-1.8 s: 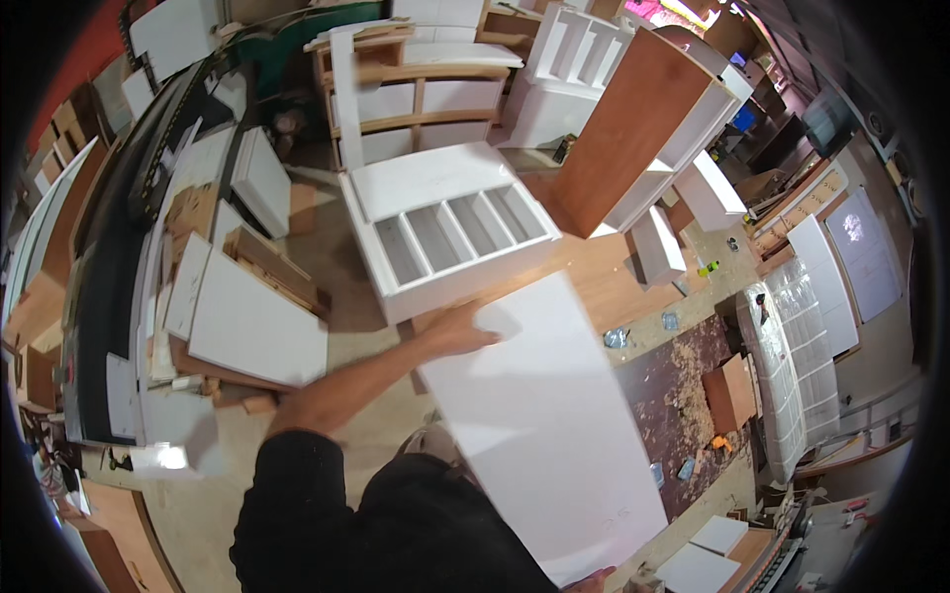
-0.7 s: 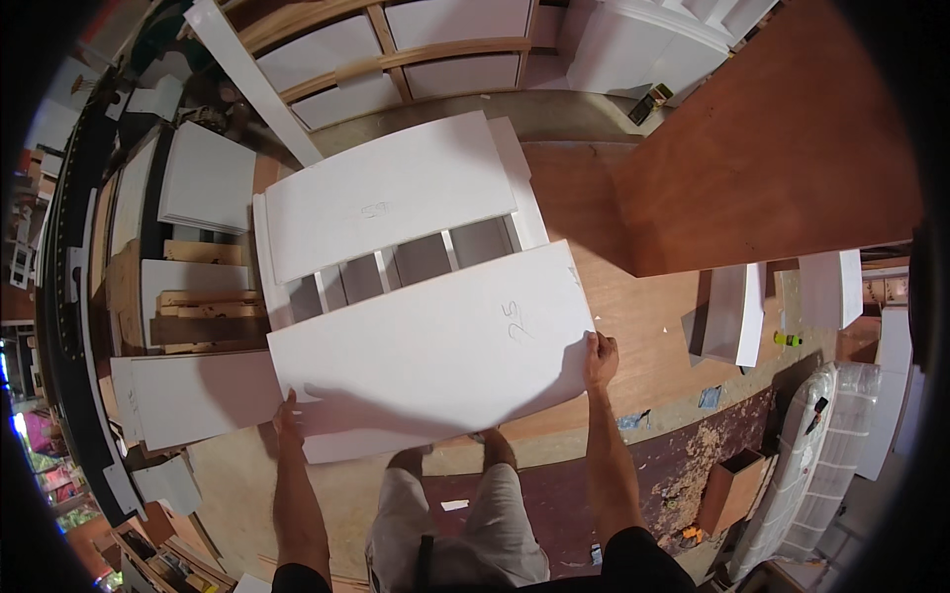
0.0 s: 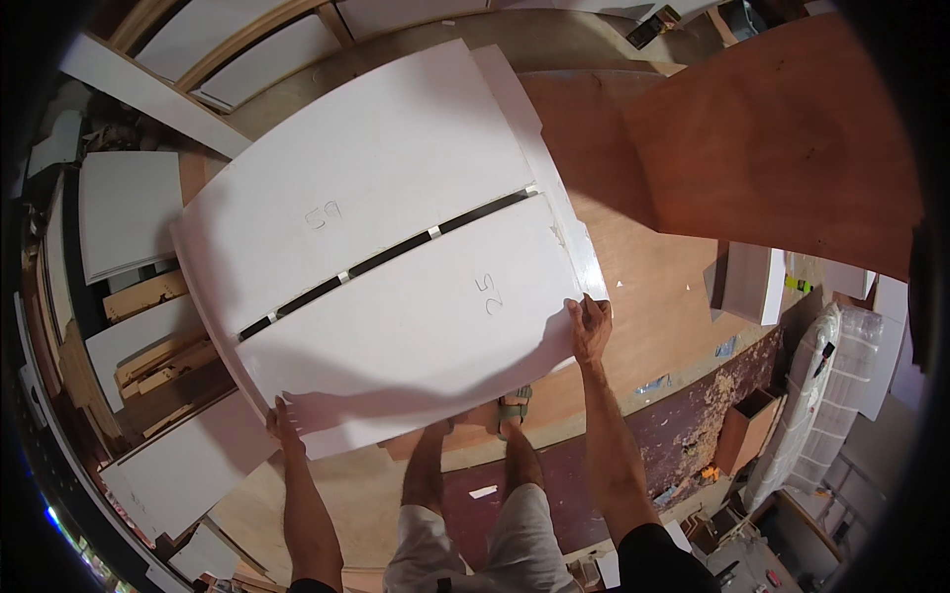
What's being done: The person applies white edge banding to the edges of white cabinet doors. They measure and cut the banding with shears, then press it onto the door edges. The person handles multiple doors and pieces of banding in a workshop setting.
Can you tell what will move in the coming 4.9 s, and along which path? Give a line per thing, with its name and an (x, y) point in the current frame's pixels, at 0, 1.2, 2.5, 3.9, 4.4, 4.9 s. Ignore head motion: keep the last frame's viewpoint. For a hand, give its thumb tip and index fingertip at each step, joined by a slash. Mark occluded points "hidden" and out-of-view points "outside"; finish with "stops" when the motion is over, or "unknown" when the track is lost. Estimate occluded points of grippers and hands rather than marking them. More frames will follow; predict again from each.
white cabinet door marked 25: (420, 329) (413, 330) (391, 345) (389, 337) (388, 333) (398, 343)
left hand: (277, 396)/(284, 406) (277, 393)/(280, 399) (286, 390)/(285, 401) (243, 330)/(236, 328) (244, 335)/(242, 332) (233, 332)/(237, 335)
right hand: (570, 301)/(580, 296) (569, 297)/(574, 297) (587, 284)/(586, 281) (597, 271)/(598, 271) (604, 272)/(607, 265) (552, 191)/(566, 183)

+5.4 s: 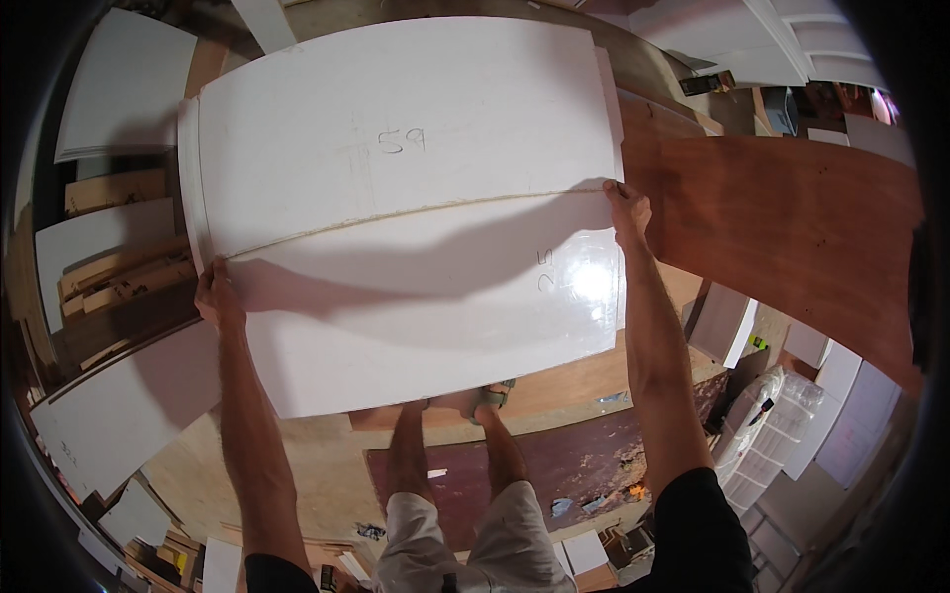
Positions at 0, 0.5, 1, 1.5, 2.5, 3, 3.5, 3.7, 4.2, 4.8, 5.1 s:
white cabinet door marked 25: (427, 305) (439, 310) (436, 308) (439, 304) (403, 307) (385, 301) (383, 300) (386, 299) (437, 300) (444, 272) (437, 280)
left hand: (220, 256)/(218, 262) (210, 257)/(211, 260) (202, 257)/(203, 258) (204, 257)/(205, 260) (225, 264)/(219, 256) (229, 268)/(223, 257) (234, 267)/(229, 256) (231, 262)/(228, 254) (226, 295)/(214, 288) (286, 377)/(291, 380) (311, 379)/(316, 378)
right hand: (606, 183)/(611, 184) (591, 187)/(606, 185) (587, 188)/(598, 200) (592, 184)/(602, 202) (612, 183)/(621, 169) (594, 219)/(627, 217) (597, 223)/(615, 223) (595, 224)/(613, 224) (570, 254)/(610, 243) (578, 334)/(602, 327) (578, 339)/(598, 329)

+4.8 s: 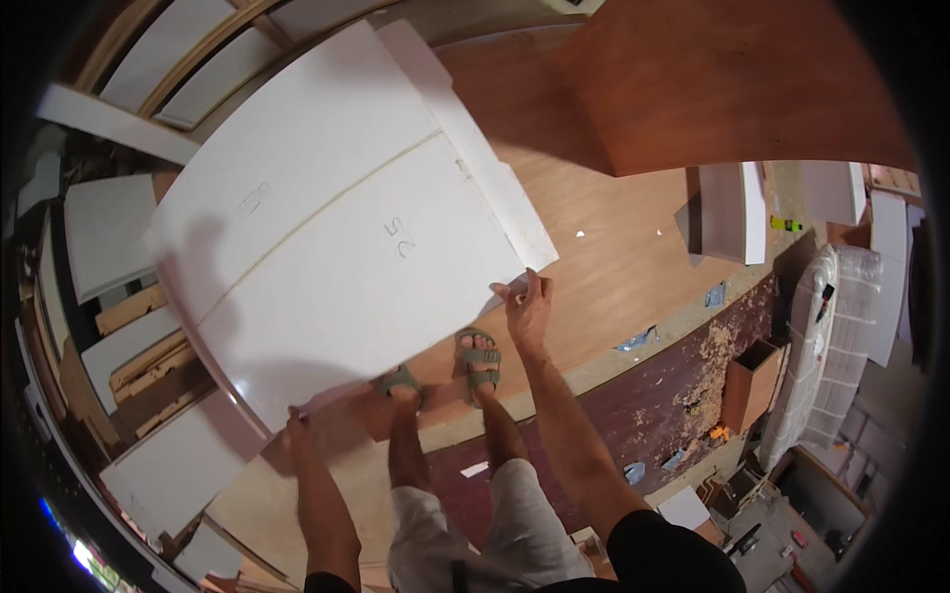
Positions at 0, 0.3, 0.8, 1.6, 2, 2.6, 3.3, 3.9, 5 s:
white cabinet door marked 25: (359, 274) (352, 283) (326, 304) (337, 296) stops
left hand: (287, 403)/(293, 406) (304, 400)/(310, 398) (321, 390)/(326, 399) (417, 526)/(411, 524) (515, 519)/(512, 513) (490, 524)/(481, 513) (451, 536)/(442, 524) (443, 540)/(437, 527) (383, 543)/(371, 531)
right hand: (497, 285)/(528, 267) (509, 290)/(530, 272) (527, 269)/(558, 242) (473, 428)/(485, 421) (599, 383)/(610, 376) (486, 408)/(485, 382) (468, 479)/(469, 436) (531, 437)/(523, 403) (606, 418)/(608, 411)

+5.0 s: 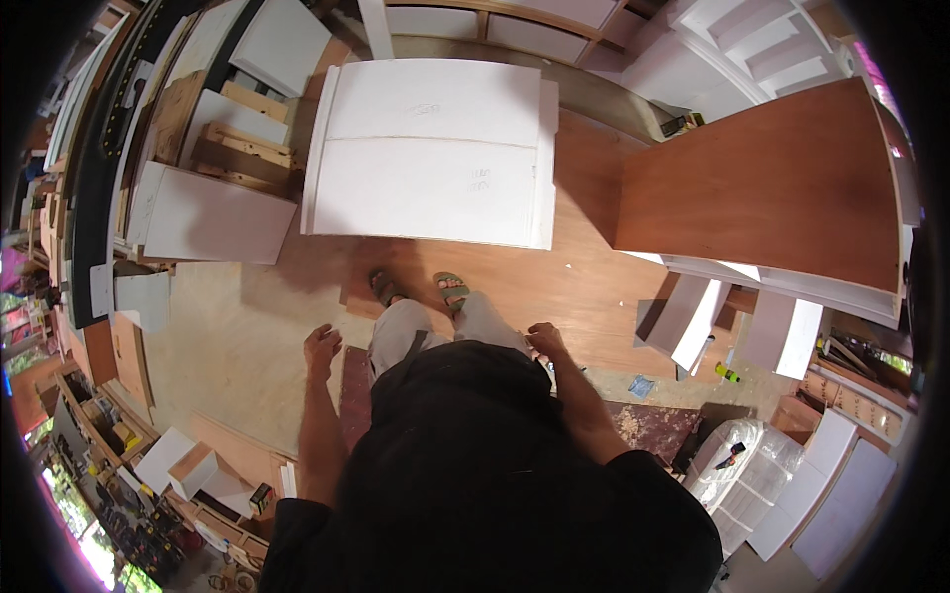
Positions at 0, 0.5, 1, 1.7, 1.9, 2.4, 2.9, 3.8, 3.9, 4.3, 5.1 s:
left hand: (336, 332)/(330, 325) (333, 282)/(323, 268) (322, 239)/(312, 216) (317, 240)/(310, 220) (315, 239)/(309, 221) (313, 247)/(304, 227) (313, 201)/(308, 197) (336, 142)/(326, 145) stops
right hand: (526, 338)/(529, 339) (527, 282)/(539, 251) (527, 258)/(525, 221) (538, 256)/(532, 223) (538, 258)/(533, 223) (539, 265)/(536, 233) (540, 203)/(551, 187) (547, 148)/(553, 157) (548, 148)/(553, 160) (547, 147)/(552, 158) (542, 146)/(549, 153)

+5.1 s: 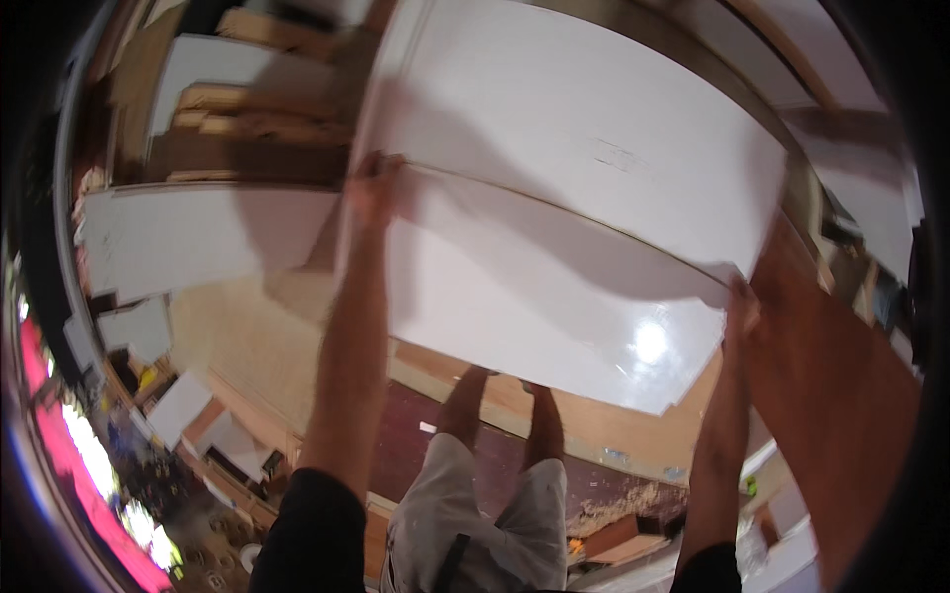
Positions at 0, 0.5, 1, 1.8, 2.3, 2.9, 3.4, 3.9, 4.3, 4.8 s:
white cabinet door marked 25: (554, 294) (576, 304) (557, 298) (553, 295) (565, 306) (586, 314) (588, 309) (587, 312) (540, 297) (510, 283)
left hand: (395, 158)/(373, 153) (390, 151)/(373, 150) (395, 160)/(373, 155) (401, 157)/(384, 156) (387, 153)/(367, 148) (382, 291)/(343, 284) (373, 288)/(333, 283) (377, 289)/(339, 285) (392, 293)/(347, 297) (409, 293)/(393, 310)
right hand: (736, 274)/(736, 276) (733, 284)/(730, 282) (732, 287)/(728, 283) (736, 283)/(734, 284) (731, 277)/(727, 276) (707, 313)/(705, 311) (709, 313)/(705, 313) (709, 310)/(705, 311) (712, 310)/(713, 306) (640, 322)/(679, 307)

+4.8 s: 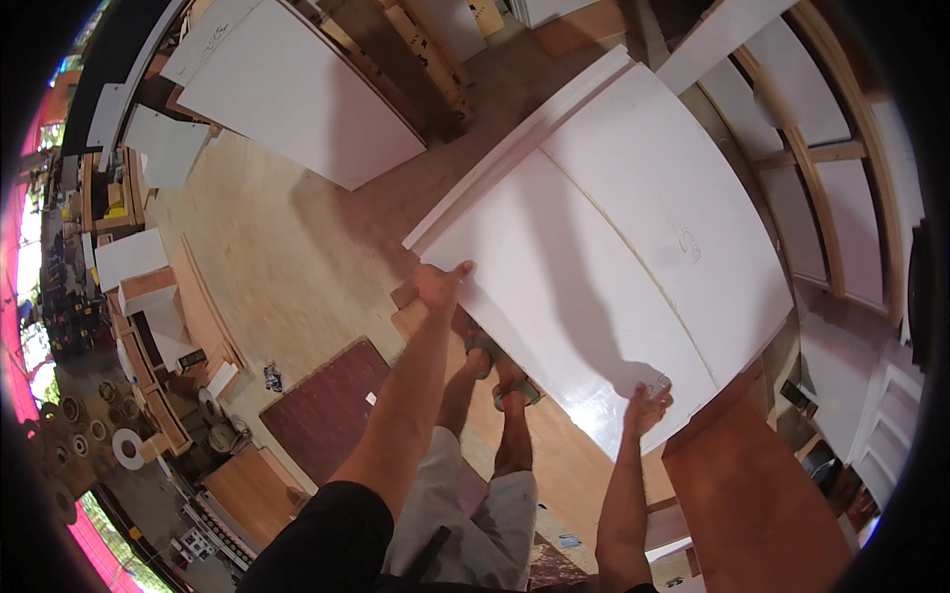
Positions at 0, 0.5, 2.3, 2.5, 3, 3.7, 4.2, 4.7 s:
white cabinet door marked 25: (573, 301) (542, 281) (571, 329) stops
left hand: (466, 267)/(440, 274) (474, 273)/(436, 278) (392, 490)/(392, 490) (391, 490)/(405, 492) (298, 394)/(308, 391) (271, 319)/(284, 316) (271, 336)/(284, 333) (273, 368)/(283, 366)
right hand: (638, 383)/(669, 384) (549, 310)/(617, 311) (639, 501)/(643, 502) (631, 487)/(640, 494) (533, 491)/(537, 503) (458, 508)/(455, 510) (475, 480)/(468, 483) (478, 457)/(482, 463)

